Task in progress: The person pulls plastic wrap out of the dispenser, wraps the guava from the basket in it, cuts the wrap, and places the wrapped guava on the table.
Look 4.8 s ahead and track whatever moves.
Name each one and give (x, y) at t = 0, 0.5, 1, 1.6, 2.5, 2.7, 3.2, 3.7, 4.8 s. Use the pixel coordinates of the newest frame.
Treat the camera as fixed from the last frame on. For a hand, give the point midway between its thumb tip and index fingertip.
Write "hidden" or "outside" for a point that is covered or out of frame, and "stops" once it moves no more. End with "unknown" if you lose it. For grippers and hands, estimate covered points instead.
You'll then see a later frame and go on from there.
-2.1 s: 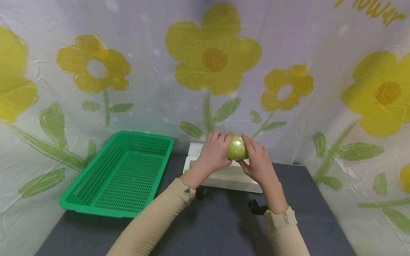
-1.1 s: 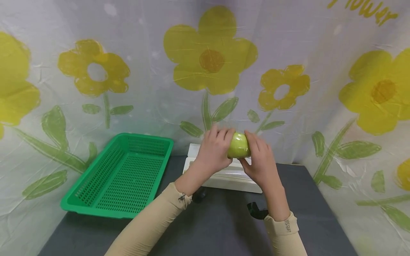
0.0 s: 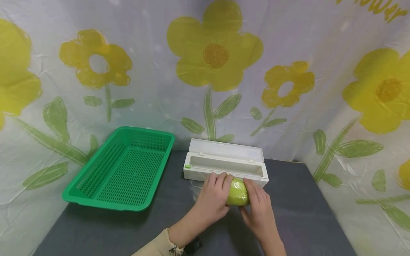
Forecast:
green guava: (237, 192) (231, 201) (228, 197) (229, 191) (227, 188) (225, 188) (225, 189) (224, 188) (228, 189)
clear plastic wrap: (234, 189) (226, 192) (226, 193) (227, 190) (226, 187) (223, 188) (214, 188) (213, 187) (207, 191)
left hand: (225, 188) (221, 198) (219, 195) (221, 190) (218, 189) (214, 188) (192, 164) (188, 161) (186, 162)
right hand: (238, 191) (233, 200) (229, 198) (230, 192) (228, 190) (228, 189) (226, 187) (222, 182) (184, 166)

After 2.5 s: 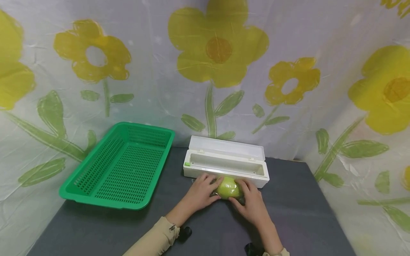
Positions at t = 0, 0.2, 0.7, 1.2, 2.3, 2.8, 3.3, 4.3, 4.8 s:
clear plastic wrap: (227, 187) (225, 188) (216, 189) (215, 188) (208, 192) stops
left hand: (218, 187) (214, 187) (192, 161) (187, 159) stops
right hand: (228, 189) (229, 187) (227, 185) (222, 181) (184, 163) (185, 165) (187, 166) (199, 167) (209, 168)

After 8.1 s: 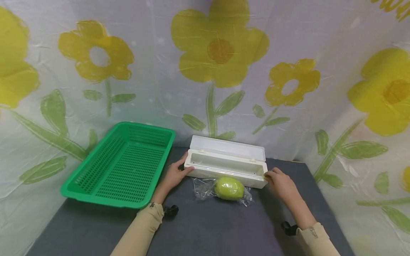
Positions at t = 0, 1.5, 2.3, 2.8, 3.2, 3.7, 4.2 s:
green guava: (229, 188) (229, 188) (229, 192) (229, 195) (229, 195) (229, 196) (229, 207)
clear plastic wrap: (222, 189) (224, 186) (222, 190) (223, 194) (228, 195) (231, 197) (235, 204)
left hand: (188, 159) (193, 166) (193, 168) (193, 167) (194, 167) (193, 169) (193, 175)
right hand: (260, 177) (247, 176) (248, 178) (250, 182) (256, 182) (258, 183) (260, 188)

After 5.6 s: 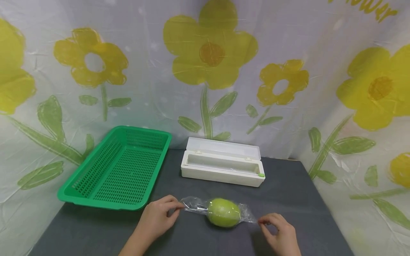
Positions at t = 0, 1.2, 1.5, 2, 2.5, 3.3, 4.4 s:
left hand: (179, 209) (186, 224) (189, 220) (183, 217) (211, 208) (223, 213) (211, 219)
right hand: (255, 222) (241, 229) (240, 226) (248, 228) (230, 206) (213, 212) (217, 221)

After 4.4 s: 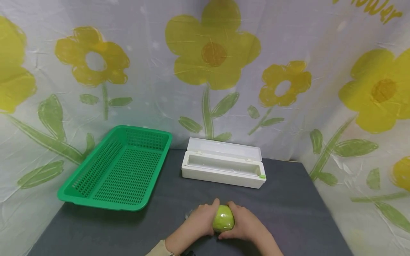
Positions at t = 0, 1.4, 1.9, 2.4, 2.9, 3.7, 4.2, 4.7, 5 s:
green guava: (222, 218) (223, 222) (225, 223) (220, 225) (218, 225) stops
clear plastic wrap: (222, 218) (224, 222) (225, 224) (220, 223) (218, 222) (218, 224) (219, 226) stops
left hand: (212, 220) (220, 217) (217, 214) (209, 211) (212, 215) (214, 214) (216, 215) (212, 217) (215, 211)
right hand: (217, 222) (223, 210) (227, 215) (225, 221) (222, 214) (217, 218) stops

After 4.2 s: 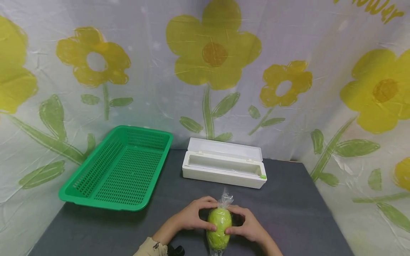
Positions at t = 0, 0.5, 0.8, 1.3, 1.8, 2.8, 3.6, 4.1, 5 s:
right hand: (218, 218) (219, 215) (217, 216) (219, 214) (216, 212) (216, 212) (219, 212) (219, 208) (222, 200)

